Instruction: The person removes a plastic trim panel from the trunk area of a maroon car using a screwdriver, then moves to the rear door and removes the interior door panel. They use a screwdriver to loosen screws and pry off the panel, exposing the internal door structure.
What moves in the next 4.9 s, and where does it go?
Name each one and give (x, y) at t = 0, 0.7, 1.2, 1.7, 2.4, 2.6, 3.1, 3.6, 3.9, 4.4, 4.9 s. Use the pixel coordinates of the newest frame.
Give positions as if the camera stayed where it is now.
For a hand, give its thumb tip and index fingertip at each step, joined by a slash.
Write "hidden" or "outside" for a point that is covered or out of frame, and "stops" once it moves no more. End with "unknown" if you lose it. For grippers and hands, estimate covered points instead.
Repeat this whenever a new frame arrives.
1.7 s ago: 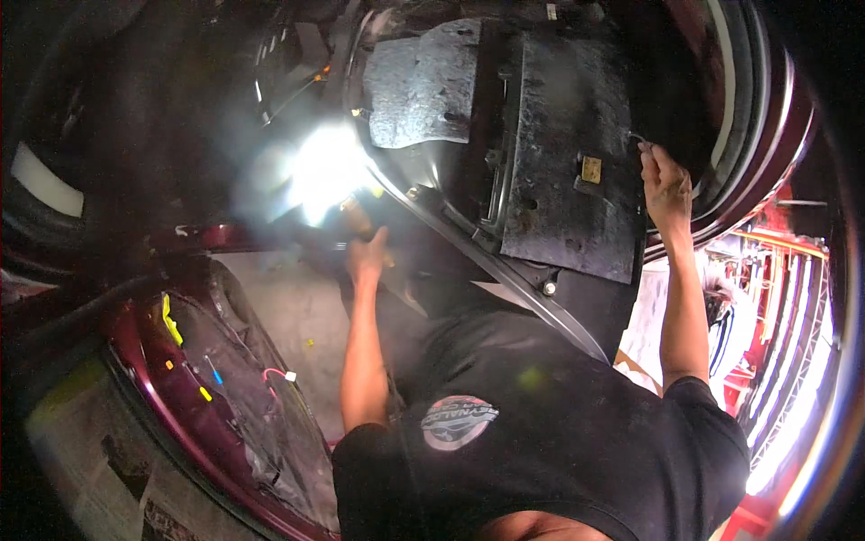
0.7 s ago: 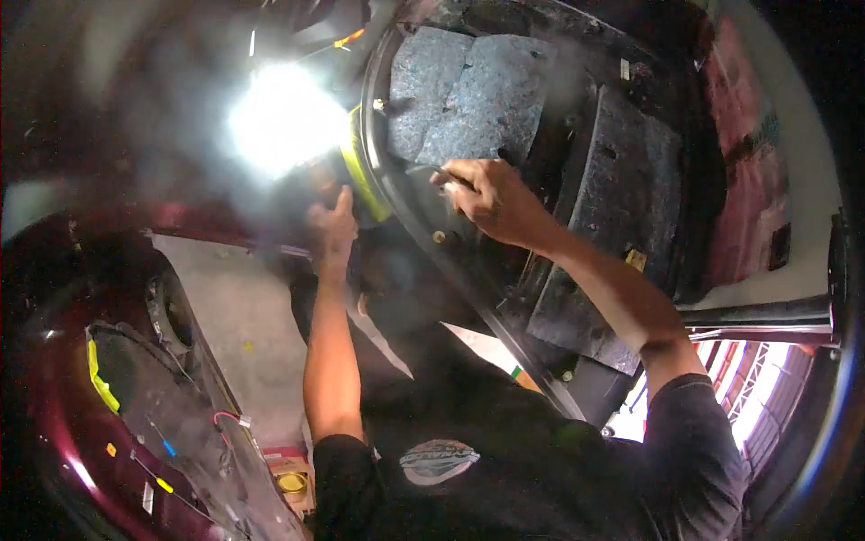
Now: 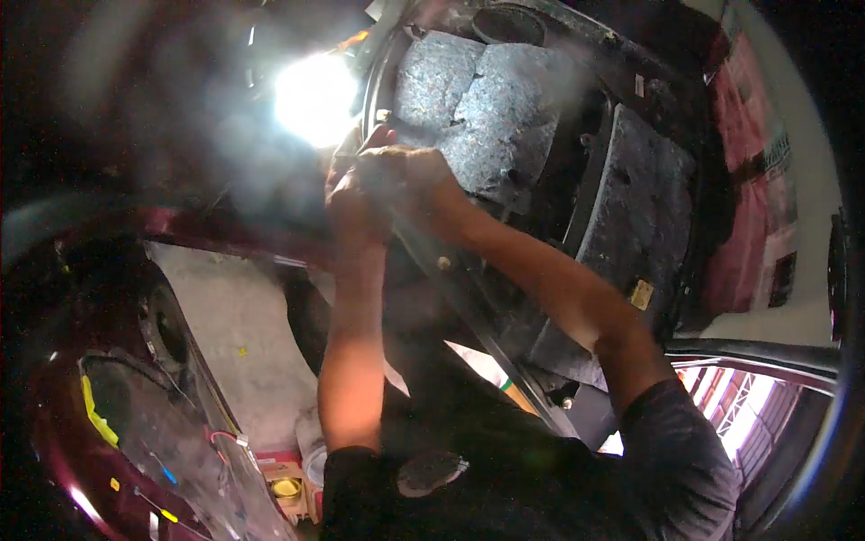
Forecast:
black door trim panel with grey felt padding: (551, 210) (551, 210) (551, 210) (551, 210) (551, 210) (551, 210) (544, 198) (536, 211) (582, 171) (601, 76) (633, 119)
metal clip removal tool: (354, 157) (436, 13) (434, 17) (431, 18) (477, 39) (513, 95) (683, 300) (674, 300) (718, 255) (696, 131) (688, 171)
left hand: (371, 164)/(362, 135) (399, 238)/(383, 213) (431, 254)/(414, 231) (433, 255)/(424, 234) (425, 263)/(399, 245) (424, 259)/(399, 242) (463, 299)/(445, 260) (456, 291)/(451, 265) (488, 175)/(487, 162) (574, 136)/(579, 149) (487, 286)/(485, 272)
right hand: (379, 180)/(370, 163) (430, 30)/(430, 27) (423, 22)/(426, 18) (420, 22)/(424, 17) (465, 47)/(468, 49) (521, 104)/(524, 102) (675, 309)/(689, 300) (651, 315)/(658, 307) (687, 261)/(700, 254) (688, 159)/(694, 139) (675, 185)/(687, 172)

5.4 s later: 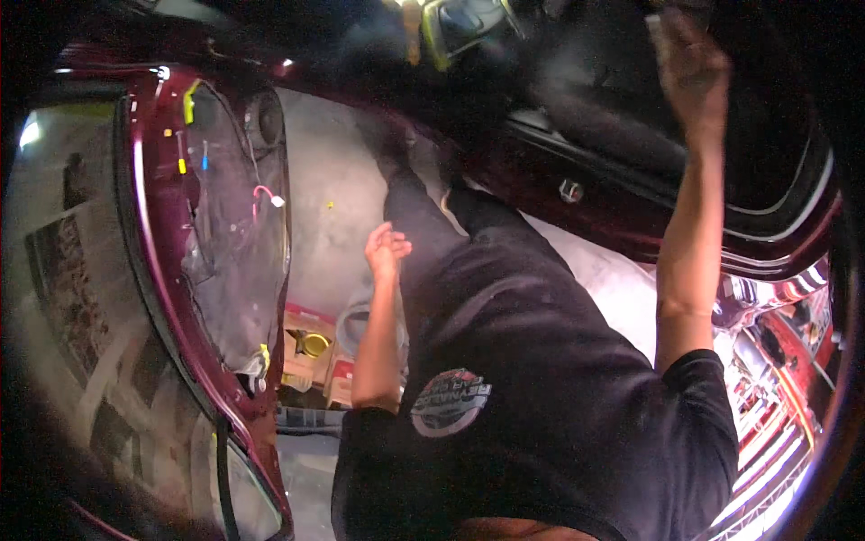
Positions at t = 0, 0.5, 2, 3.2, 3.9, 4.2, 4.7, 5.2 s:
metal clip removal tool: (657, 30) (433, 226) (524, 260) (486, 290) (474, 316) (467, 353) (453, 329) (484, 298)
left hand: (384, 234)/(385, 226) (351, 250)/(356, 239) (440, 292)/(443, 290) (518, 329)/(517, 325) (512, 348)/(508, 342) (505, 370)/(501, 362) (532, 350)/(528, 345) (569, 333)/(567, 326)
right hand: (650, 33)/(640, 16) (450, 238)/(442, 226) (538, 274)/(528, 268) (495, 292)/(503, 281) (487, 314)/(485, 308) (476, 355)/(475, 344) (457, 331)/(455, 321) (485, 294)/(482, 289)

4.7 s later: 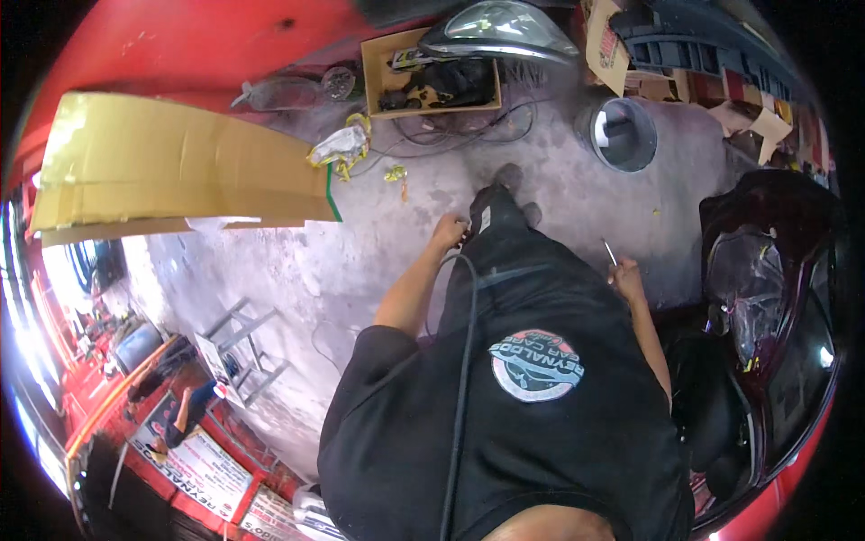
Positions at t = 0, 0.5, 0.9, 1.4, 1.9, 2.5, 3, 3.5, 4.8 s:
metal clip removal tool: (611, 254) (571, 267) (550, 235) (547, 234) (524, 234) (498, 199) (381, 209) (396, 215) (403, 208)
left hand: (465, 225)/(470, 224) (429, 264)/(429, 260) (379, 239)/(384, 237) (364, 211)/(368, 207) (373, 229)/(378, 228) (352, 240)/(354, 236) (333, 201)/(336, 199) (336, 109)/(335, 105) (342, 98)/(343, 96)
right hand: (614, 263)/(611, 263) (579, 279)/(579, 277) (546, 254)/(546, 247) (542, 243)/(542, 242) (521, 244)/(521, 241) (504, 213)/(500, 210) (388, 218)/(387, 218) (401, 219)/(402, 213) (409, 210)/(410, 206)

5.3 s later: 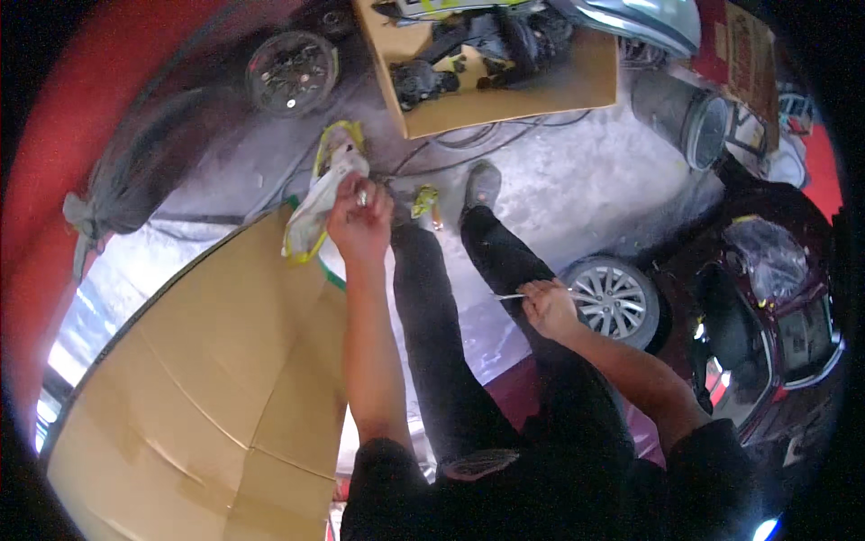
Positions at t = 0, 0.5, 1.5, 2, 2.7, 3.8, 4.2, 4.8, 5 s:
metal clip removal tool: (511, 296) (457, 291) (693, 400) (716, 408) (700, 372) (717, 371) (689, 405) (605, 479) (533, 504)
long screwdriver with yellow-orange handle: hidden hidden hidden hidden (686, 342) (728, 310) (700, 335) (612, 468) (532, 491)
left hand: (347, 197)/(354, 188) (405, 282)/(412, 283) (659, 360)/(645, 358) (697, 368)/(695, 368) (698, 303)/(697, 298) (709, 276)/(708, 270) (702, 288)/(702, 279) (608, 442)/(616, 436) (534, 472)/(534, 468)
right hand: (527, 303)/(526, 295) (464, 299)/(461, 295) (636, 371)/(642, 345) (687, 383)/(686, 374) (688, 373)/(686, 373) (700, 345)/(696, 343) (661, 308)/(654, 305) (594, 427)/(592, 414) (527, 453)/(528, 440)

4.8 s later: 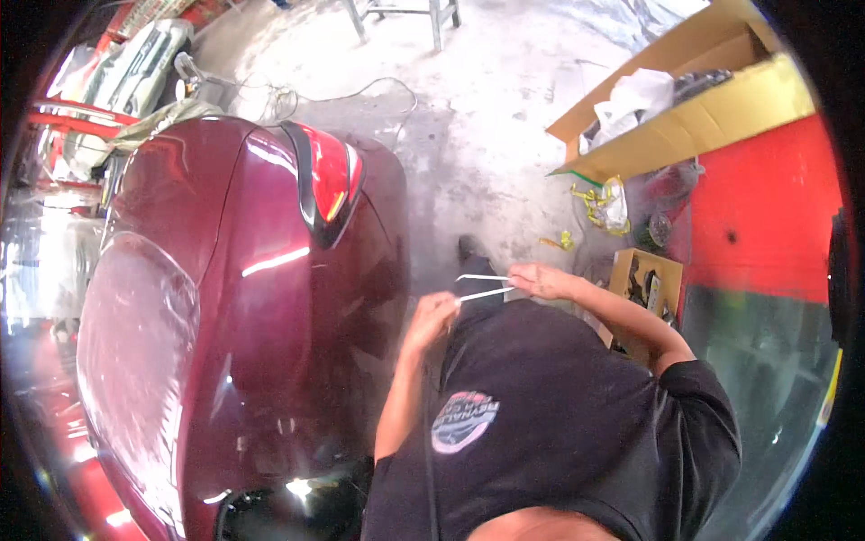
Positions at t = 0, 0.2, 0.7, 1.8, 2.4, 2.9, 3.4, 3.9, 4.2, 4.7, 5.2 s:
metal clip removal tool: (487, 277) (505, 171) (481, 38) outside outside outside hidden hidden hidden hidden hidden
long screwdriver with yellow-orange handle: (489, 292) (521, 184) (500, 58) outside outside outside (275, 24) (226, 60) (194, 85) (163, 132) (148, 169)
small metal socket bit: hidden hidden (408, 64) hidden hidden hidden (253, 53) hidden hidden hidden hidden
left hand: (459, 301)/(457, 315) (447, 193)/(455, 197) (402, 63)/(404, 58) (316, 71)/(319, 73) (331, 33)/(331, 38) (325, 27)/(325, 30) (250, 54)/(250, 56) (219, 80)/(219, 83) (215, 100)/(217, 105) (173, 145)/(176, 148) (150, 181)/(152, 179)
right hand: (513, 282)/(517, 284) (540, 207)/(543, 215) (510, 73)/(510, 83) outside outside outside/(386, 3) (287, 24)/(287, 29) (237, 56)/(238, 61) (207, 83)/(208, 89) (172, 126)/(174, 132) (154, 160)/(155, 168)

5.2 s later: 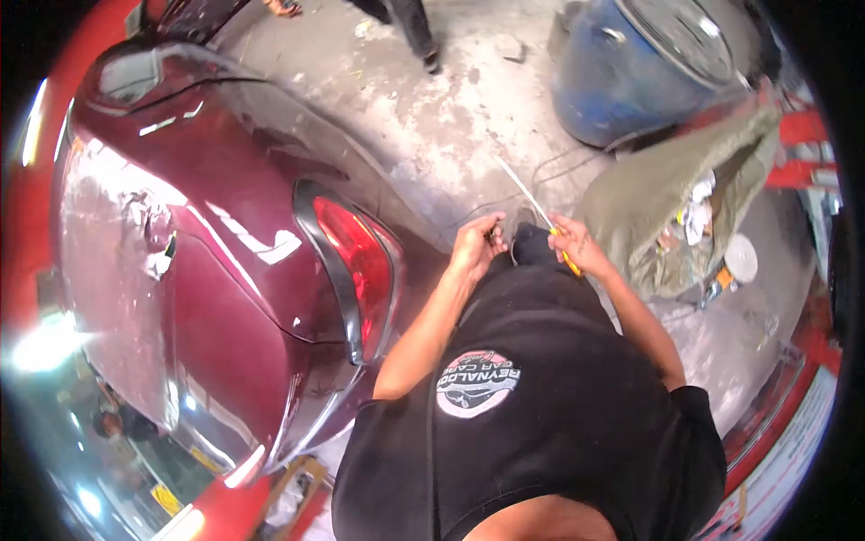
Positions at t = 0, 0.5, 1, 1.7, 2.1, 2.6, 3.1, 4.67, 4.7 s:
long screwdriver with yellow-orange handle: (543, 216) (416, 114) (322, 72) (274, 87) (253, 79) (260, 62) (256, 41) outside outside
small metal socket bit: hidden hidden (376, 55) hidden hidden outside hidden hidden hidden
maroon rear car door with black interior trim: (155, 74) (155, 74) (155, 74) (175, 88) (181, 88) (211, 16) (151, 8) outside outside
left hand: (490, 217)/(501, 217) (402, 102)/(420, 112) (313, 66)/(329, 73) (272, 80)/(284, 79) (247, 78)/(261, 75) (257, 57)/(268, 60) (248, 39)/(262, 42) outside outside
right hand: (552, 243)/(544, 222) (462, 117)/(449, 113) (374, 50)/(377, 54) (219, 78)/(224, 79) (227, 80)/(231, 81) outside (203, 0)/outside outside outside

